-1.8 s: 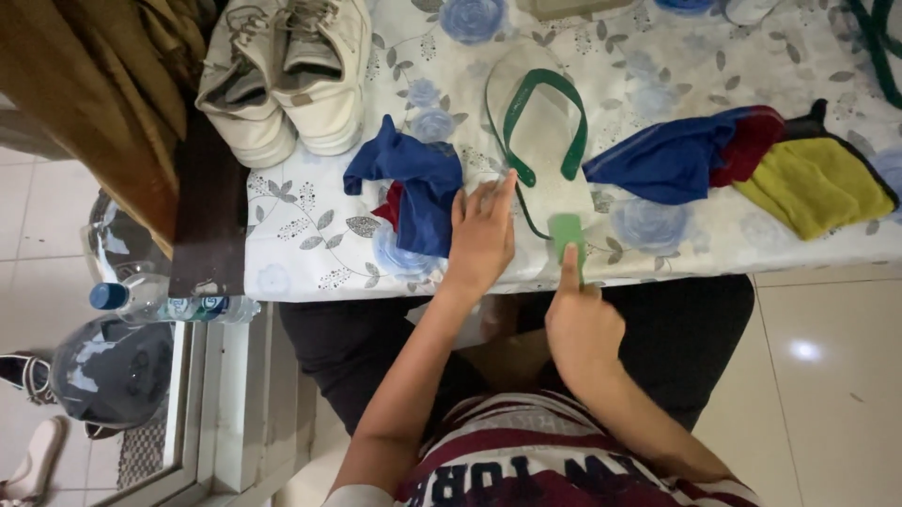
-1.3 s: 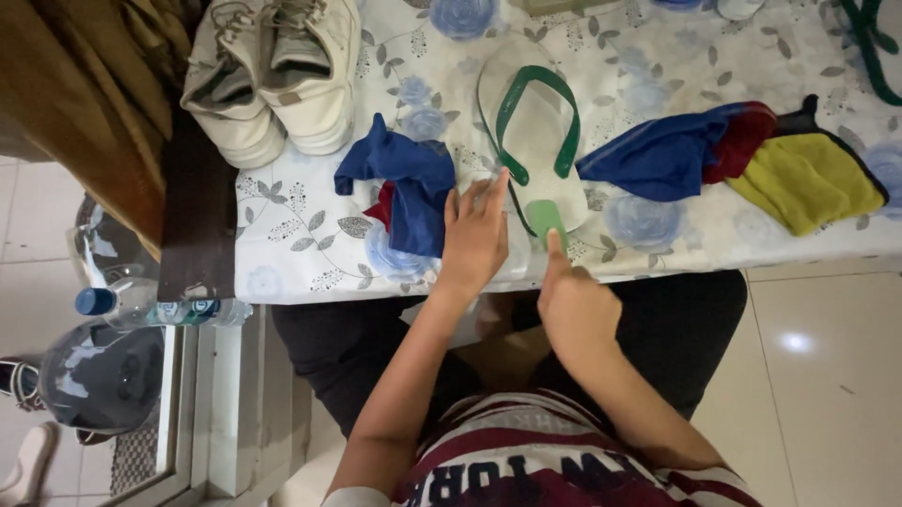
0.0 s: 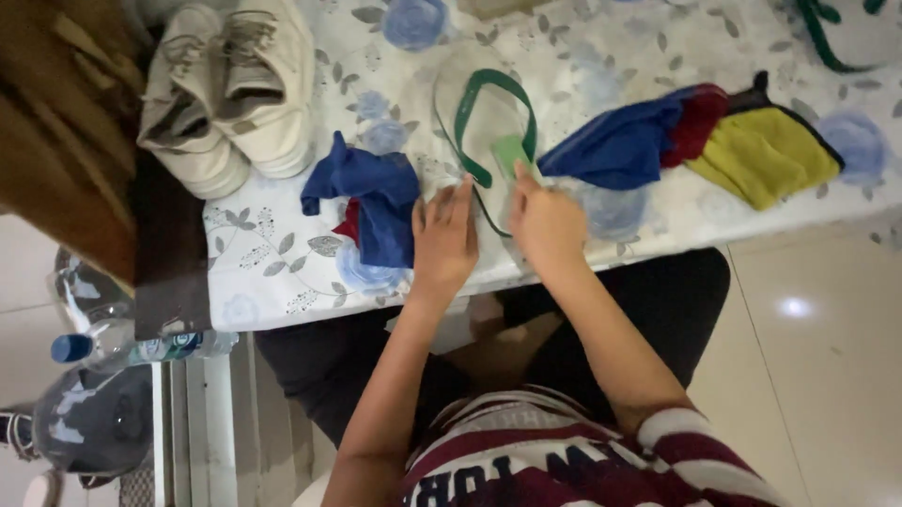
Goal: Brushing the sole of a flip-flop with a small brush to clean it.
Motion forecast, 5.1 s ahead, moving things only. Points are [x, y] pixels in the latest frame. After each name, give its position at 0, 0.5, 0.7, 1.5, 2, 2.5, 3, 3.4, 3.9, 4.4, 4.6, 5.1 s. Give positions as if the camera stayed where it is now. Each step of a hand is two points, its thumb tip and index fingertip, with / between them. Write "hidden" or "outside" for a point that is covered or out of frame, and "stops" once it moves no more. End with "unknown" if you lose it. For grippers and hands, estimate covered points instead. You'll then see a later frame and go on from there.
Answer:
small green brush: [516, 162] [529, 169] [506, 194] [521, 192] [534, 185] [545, 191] [544, 200] [535, 188] [508, 173] [505, 189] [492, 177] [473, 177]
right hand: [520, 192]/[519, 165] [536, 191]/[535, 175] [515, 227]/[510, 199] [532, 224]/[530, 194] [545, 216]/[540, 186] [556, 226]/[549, 196] [551, 238]/[546, 203] [545, 219]/[539, 190] [523, 205]/[514, 176] [516, 232]/[511, 189] [504, 227]/[498, 179] [488, 225]/[475, 177]

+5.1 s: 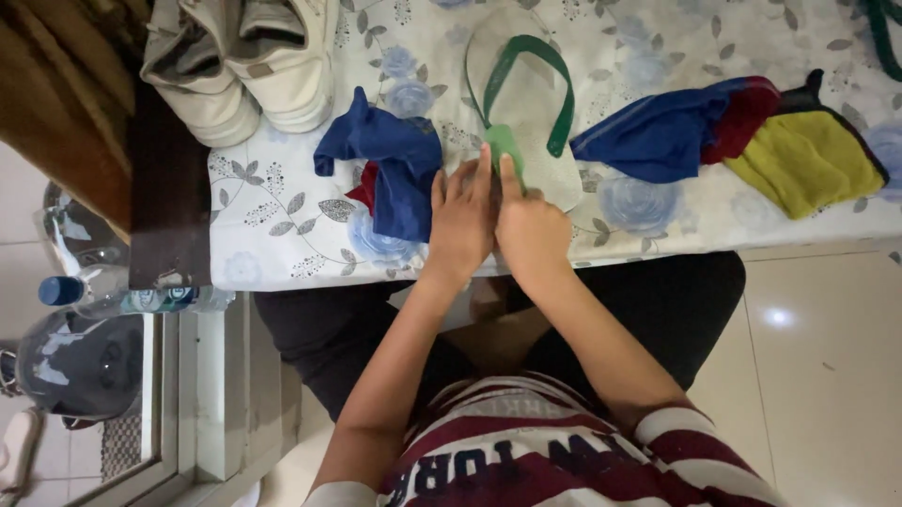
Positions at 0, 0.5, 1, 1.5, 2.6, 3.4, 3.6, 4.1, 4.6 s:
small green brush: [505, 152] [509, 150] [538, 162] [531, 207] [566, 207] [579, 144] [585, 204] [572, 211] [582, 198]
left hand: [490, 201]/[482, 148] [490, 196]/[485, 150] [489, 197]/[484, 149] [490, 197]/[486, 149] [494, 200]/[501, 156] [499, 204]/[522, 169] [495, 206]/[518, 168] [493, 203]/[513, 166] [492, 201]/[512, 164]
right hand: [515, 206]/[507, 153] [521, 185]/[512, 160] [551, 193]/[542, 167] [553, 258]/[546, 219] [573, 246]/[569, 207] [580, 180]/[582, 157] [588, 250]/[591, 209] [573, 265]/[578, 214] [579, 246]/[581, 202]

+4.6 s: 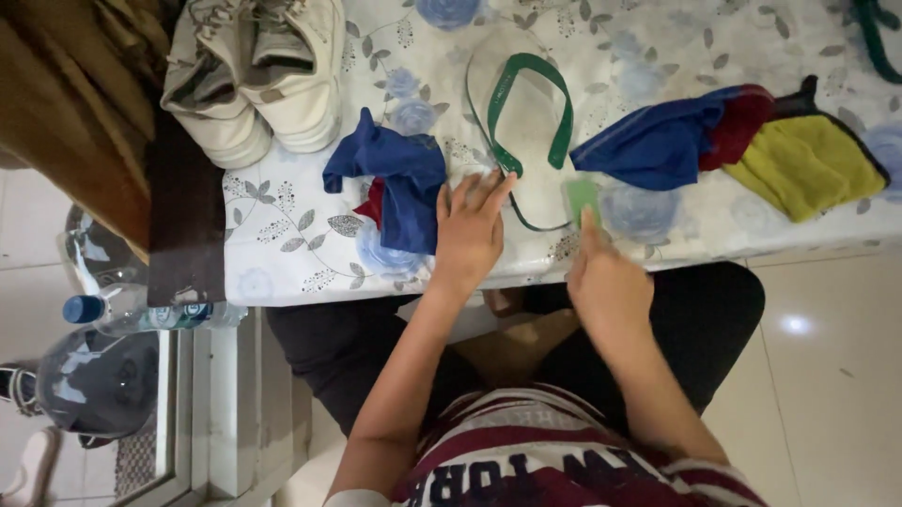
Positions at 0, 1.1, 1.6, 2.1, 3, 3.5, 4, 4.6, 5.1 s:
small green brush: [586, 207] [531, 222] [518, 213] [526, 197] [526, 195] [551, 239] [557, 249] [545, 243] [538, 216]
left hand: [497, 211]/[516, 175] [494, 204]/[505, 170] [499, 212]/[508, 170] [501, 209]/[509, 170] [500, 207]/[502, 166] [496, 206]/[501, 167] [496, 211]/[500, 169] [495, 212]/[490, 166] [492, 210]/[488, 168]
right hand: [584, 254]/[585, 211] [538, 278]/[535, 222] [523, 272]/[520, 214] [537, 252]/[529, 198] [541, 239]/[530, 193] [567, 283]/[553, 243] [569, 296]/[557, 252] [559, 290]/[547, 245] [551, 267]/[540, 218]

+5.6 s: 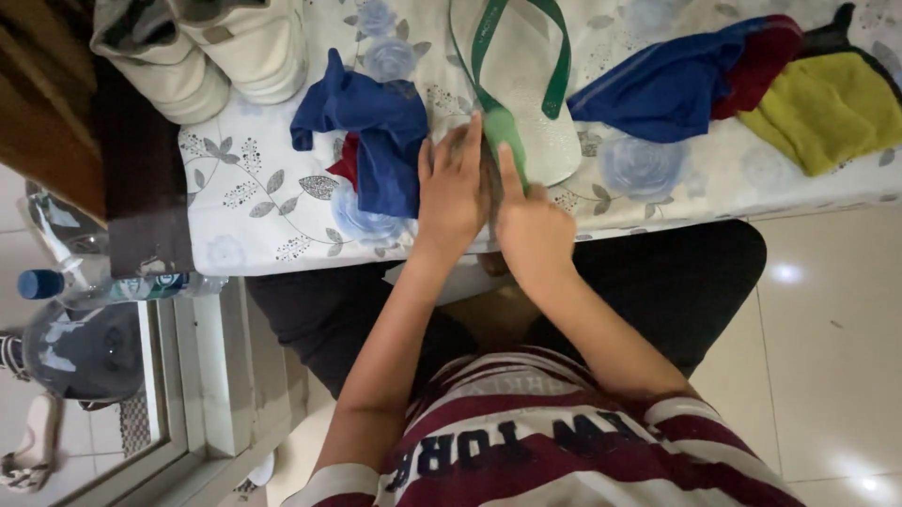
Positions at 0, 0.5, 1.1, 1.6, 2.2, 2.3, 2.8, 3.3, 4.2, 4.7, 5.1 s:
small green brush: [503, 139] [498, 118] [532, 119] [536, 109] [552, 107] [555, 163] [576, 137] [577, 113] [536, 158] [531, 183] [529, 185]
left hand: [481, 166]/[476, 113] [483, 162]/[473, 112] [482, 162]/[478, 113] [482, 165]/[479, 115] [483, 165]/[486, 116] [484, 166]/[485, 116] [484, 164]/[493, 119] [485, 167]/[496, 120] [482, 158]/[476, 109] stops
right hand: [518, 199]/[504, 141] [509, 158]/[499, 128] [538, 164]/[536, 121] [536, 167]/[541, 111] [559, 151]/[554, 113] [553, 218]/[555, 166] [579, 191]/[578, 143] [577, 159]/[578, 115] [550, 206]/[536, 153] [549, 238]/[536, 180] [543, 239]/[531, 186]

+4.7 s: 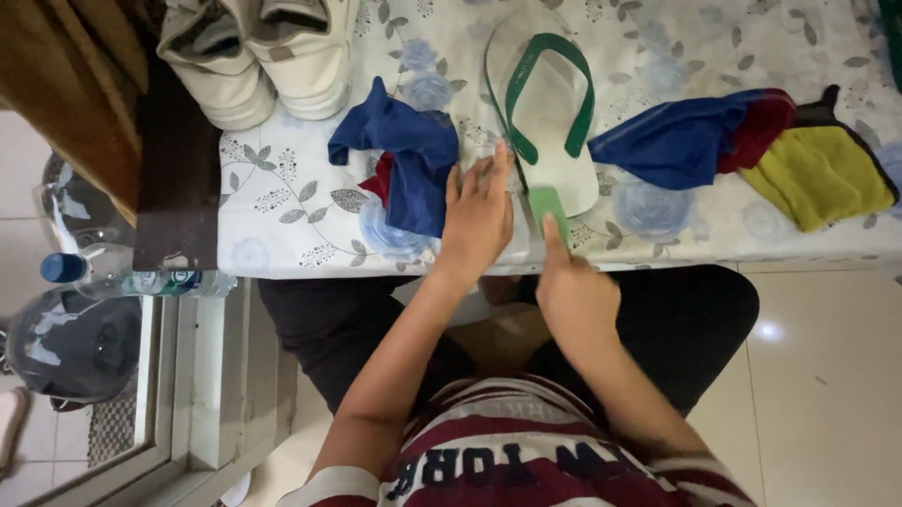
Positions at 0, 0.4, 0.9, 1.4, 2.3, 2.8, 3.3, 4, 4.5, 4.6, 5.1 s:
small green brush: [548, 214] [546, 216] [543, 192] [550, 141] [553, 211] [568, 227] [576, 217] [594, 194] [586, 214] [583, 175] [564, 202]
right hand: [561, 268]/[553, 212] [556, 268]/[548, 216] [553, 240]/[543, 193] [553, 184]/[551, 142] [560, 257]/[556, 210] [571, 276]/[571, 228] [573, 270]/[578, 218] [588, 244]/[597, 193] [583, 269]/[592, 213] [584, 222]/[588, 169] [567, 256]/[570, 197]

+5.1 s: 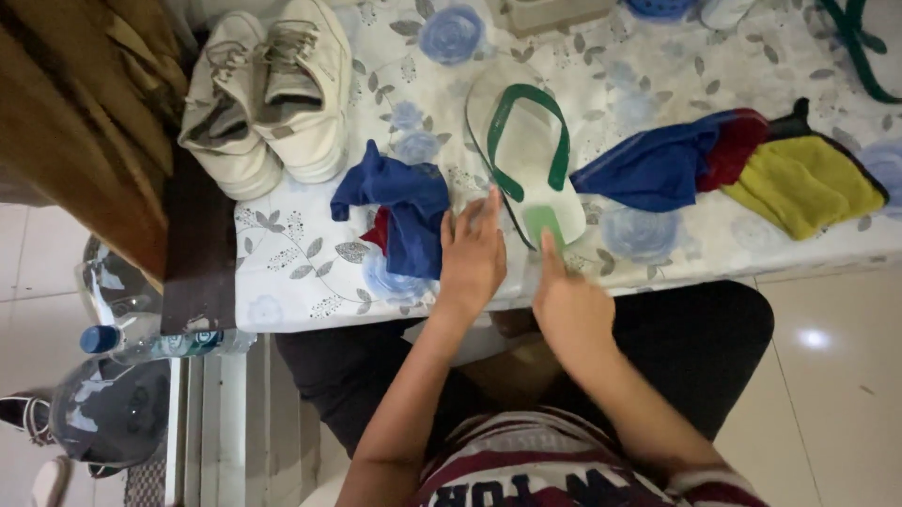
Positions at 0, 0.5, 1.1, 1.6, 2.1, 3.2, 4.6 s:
small green brush: [545, 232] [547, 241] [551, 248] [548, 251] [531, 224] [582, 208] [535, 226]
left hand: [499, 230]/[492, 187] [498, 230]/[493, 186] [500, 228]/[493, 186] [500, 232]/[494, 187] [501, 229]/[491, 184] [501, 229]/[520, 195] [504, 233]/[518, 196]
right hand: [556, 283]/[550, 228] [563, 296]/[552, 238] [567, 301]/[557, 246] [561, 308]/[554, 250] [547, 269]/[534, 221] [579, 253]/[586, 206] [548, 277]/[540, 224]

